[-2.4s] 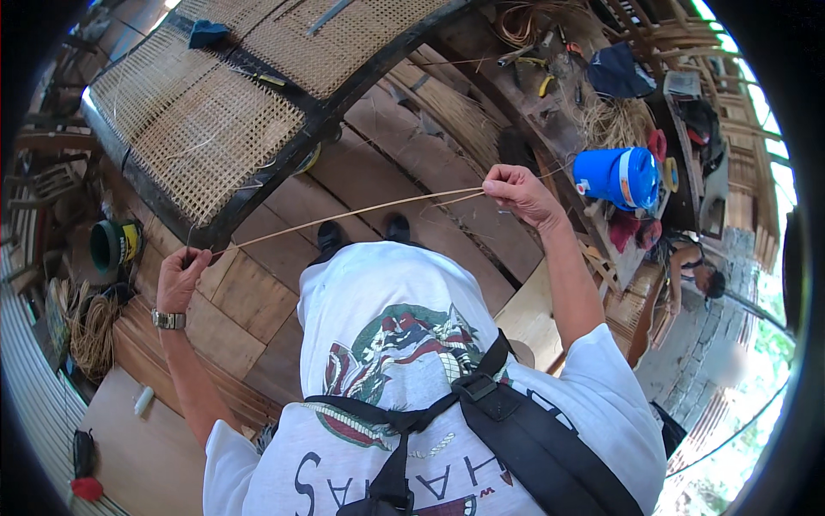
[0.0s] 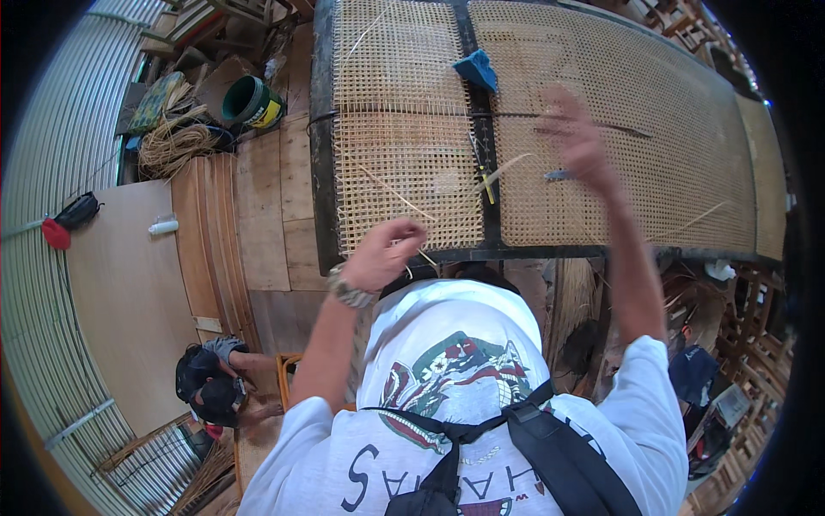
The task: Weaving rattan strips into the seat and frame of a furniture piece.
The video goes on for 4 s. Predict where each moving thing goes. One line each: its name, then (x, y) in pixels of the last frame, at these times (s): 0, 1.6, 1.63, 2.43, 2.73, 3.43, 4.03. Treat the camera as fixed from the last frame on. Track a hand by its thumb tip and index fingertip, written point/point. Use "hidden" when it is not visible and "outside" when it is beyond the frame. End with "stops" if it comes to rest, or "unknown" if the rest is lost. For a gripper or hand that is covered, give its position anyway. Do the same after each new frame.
long pale rattan strip: (496, 174) (553, 107) (554, 105) (533, 176) (590, 172) (588, 120) (574, 100)
blue cloth: (477, 70) (477, 70) (477, 70) (477, 70) (477, 70) (418, 68) (476, 111)
slim flat metal tool: hidden (333, 193) (326, 195) (161, 318) (222, 310) (312, 232) (313, 228)
left hand: (420, 237)/(421, 238) (361, 189)/(359, 192) (355, 185)/(355, 188) (172, 296)/(175, 300) (236, 293)/(235, 295) (332, 236)/(329, 241) (331, 235)/(330, 239)
right hand: (567, 139)/(564, 113) (463, 228)/(461, 233) (461, 229)/(458, 234) (710, 150)/(708, 151) (699, 74)/(714, 70) (417, 72)/(420, 71) (480, 121)/(481, 116)

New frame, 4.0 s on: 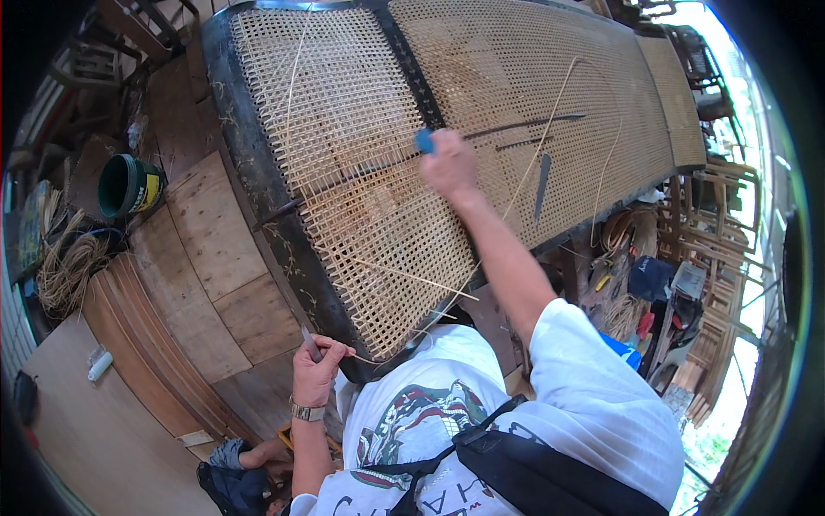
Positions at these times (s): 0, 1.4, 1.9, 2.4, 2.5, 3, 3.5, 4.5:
long pale rattan strip: (548, 123) (602, 92) (615, 113) (532, 260) (532, 266) (531, 276) (578, 218) (556, 188)
blue cloth: (424, 141) (459, 114) stops
broad steel knife blade: (543, 184) (534, 171) (469, 209) stops
slim flat metal tool: (312, 346) (290, 387) (314, 417) (329, 396) (327, 405) (332, 417) (344, 409) (334, 427)
left hand: (338, 344)/(336, 347) (304, 364)/(305, 361) (321, 389)/(329, 382) (354, 363)/(353, 365) (347, 374)/(347, 375) (354, 389)/(352, 390) (367, 381)/(365, 380) (351, 396)/(349, 397)
right hand: (433, 152)/(434, 146) (527, 187)/(548, 169) (486, 236)/(502, 202) (550, 235)/(547, 234) (554, 240)/(549, 237) (541, 244)/(538, 242) (458, 324)/(434, 293) (484, 295)/(485, 250)

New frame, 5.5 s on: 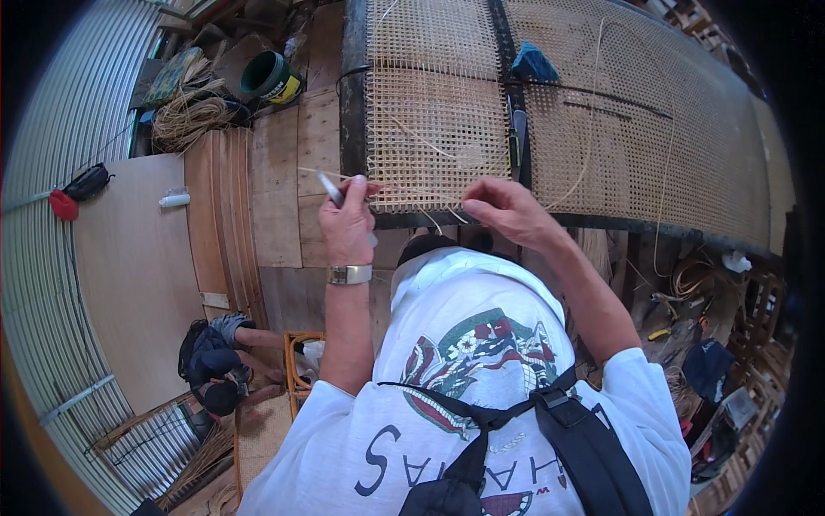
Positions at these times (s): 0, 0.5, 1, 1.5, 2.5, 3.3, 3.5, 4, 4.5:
long pale rattan strip: (590, 129) (590, 135) (588, 122) (574, 99) (596, 81) (609, 137) (601, 146) (673, 111) (655, 118)
blue cloth: (534, 63) (534, 63) (534, 63) (534, 63) (534, 63) (526, 67) (505, 27) stops
slim flat metal tool: (333, 192) (277, 205) (267, 206) (265, 160) (255, 175) (335, 160) (324, 186) (439, 109) (462, 115)
left hand: (359, 178)/(363, 181) (298, 186)/(299, 187) (279, 187)/(283, 185) (282, 146)/(284, 148) (266, 160)/(270, 161) (350, 149)/(353, 151) (340, 175)/(343, 175) (467, 104)/(462, 108) (490, 111)/(487, 113)
right hand: (466, 205)/(465, 207) (517, 199)/(516, 200) (530, 189)/(523, 192) (532, 152)/(526, 157) (564, 131)/(563, 140) (532, 77)/(522, 55) (510, 32)/(504, 17) (495, 115)/(490, 112) (586, 114)/(580, 81)

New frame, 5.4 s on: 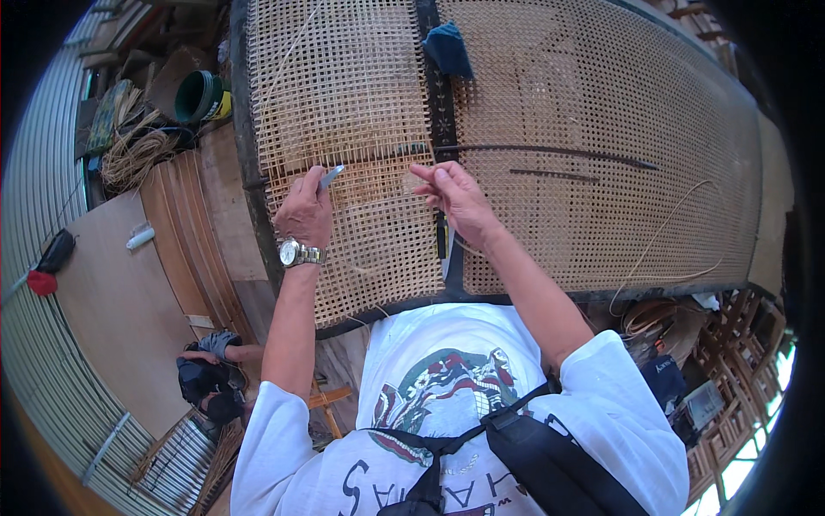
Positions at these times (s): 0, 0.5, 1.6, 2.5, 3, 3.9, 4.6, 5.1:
long pale rattan strip: (651, 243) (652, 236) (655, 239) (655, 224) (640, 247) (653, 219) (654, 210) (660, 203)
slim flat metal tool: (330, 178) (393, 192) (396, 192) (240, 176) (241, 168) (232, 175) (221, 184) (242, 172)
long dark weaving rod: (451, 148) (451, 148) (451, 148) (438, 149) (433, 149) (427, 140) (405, 148) (442, 142)
left hand: (322, 180)/(321, 168) (383, 198)/(382, 165) (390, 200)/(382, 165) (249, 182)/(236, 172) (254, 179)/(243, 169) (240, 185)/(229, 192) (231, 189)/(222, 192) (262, 178)/(251, 192)
right hand: (442, 167)/(434, 170) (414, 171)/(407, 172) (471, 149)/(467, 148) (463, 153)/(473, 147) (472, 153)/(484, 148) (472, 117)/(485, 118) (489, 137)/(501, 137) (488, 141)/(505, 139)

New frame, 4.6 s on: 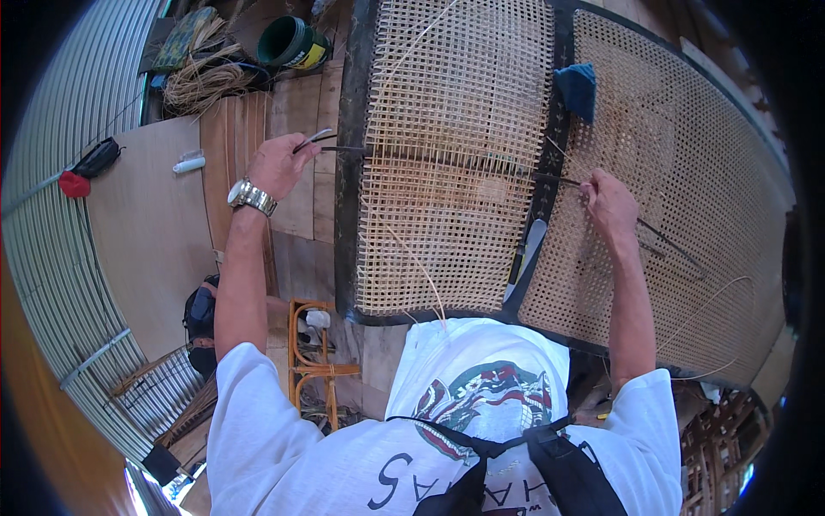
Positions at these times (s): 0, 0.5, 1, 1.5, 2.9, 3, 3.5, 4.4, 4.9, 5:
long pale rattan strip: (703, 303) (709, 298) (706, 304) (710, 304) (689, 309) (678, 311) (589, 356) (557, 342) (553, 349) (554, 348)
slim flat metal tool: (311, 141) (338, 136) (332, 139) (268, 139) (348, 135) (346, 140) (318, 142) stops
long dark weaving rod: (516, 170) (544, 176) (545, 177) (506, 167) (535, 175) (539, 176) (528, 176) (540, 176) stops
left hand: (321, 149)/(308, 149) (360, 149)/(342, 159) (345, 152)/(334, 155) (278, 153)/(265, 157) (370, 153)/(359, 157) (371, 149)/(361, 158) (339, 136)/(340, 144) stops
right hand: (586, 182)/(595, 185) (584, 185)/(598, 188) (593, 192)/(607, 193) (629, 206)/(637, 207) (608, 236)/(604, 223) (561, 230)/(556, 216) (422, 188)/(422, 180) (379, 159)/(383, 158) (375, 155)/(380, 152) (376, 156)/(380, 152)

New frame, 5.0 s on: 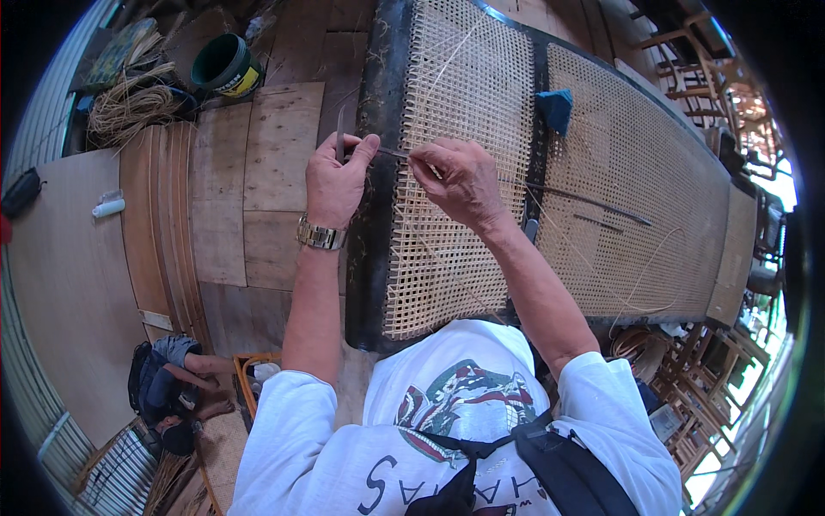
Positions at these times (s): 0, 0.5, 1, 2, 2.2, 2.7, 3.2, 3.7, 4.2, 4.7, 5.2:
long pale rattan strip: (619, 297) (619, 298) (603, 280) (643, 276) (642, 275) (644, 333) (663, 332) (669, 338) (663, 337) (679, 361) (673, 344)
slim flat metal tool: (340, 139) (341, 138) (299, 174) (547, 269) (568, 299) (612, 319) (598, 334) (565, 368) (584, 356) (604, 392) (500, 345)
yellow-handled snips: hidden hidden hidden (605, 372) (594, 366) (623, 403) (665, 421) (626, 436) (624, 380) (643, 442) hidden
left hand: (375, 138)/(367, 150) (377, 138)/(369, 150) (339, 150)/(322, 146) (558, 267)/(548, 269) (574, 296)/(565, 296) (624, 317)/(619, 312) (607, 339)/(602, 334) (578, 365)/(576, 363) (594, 359)/(591, 355) (607, 397)/(612, 399) (509, 349)/(515, 345)
right hand: (417, 162)/(419, 158) (418, 161)/(421, 160) (429, 157)/(429, 159) (597, 377)/(595, 382) (584, 365)/(584, 370) (631, 407)/(630, 398) (642, 394)/(633, 354) (591, 399)/(578, 380) (623, 360)/(619, 350) (634, 351)/(627, 331) (545, 343)/(530, 341)

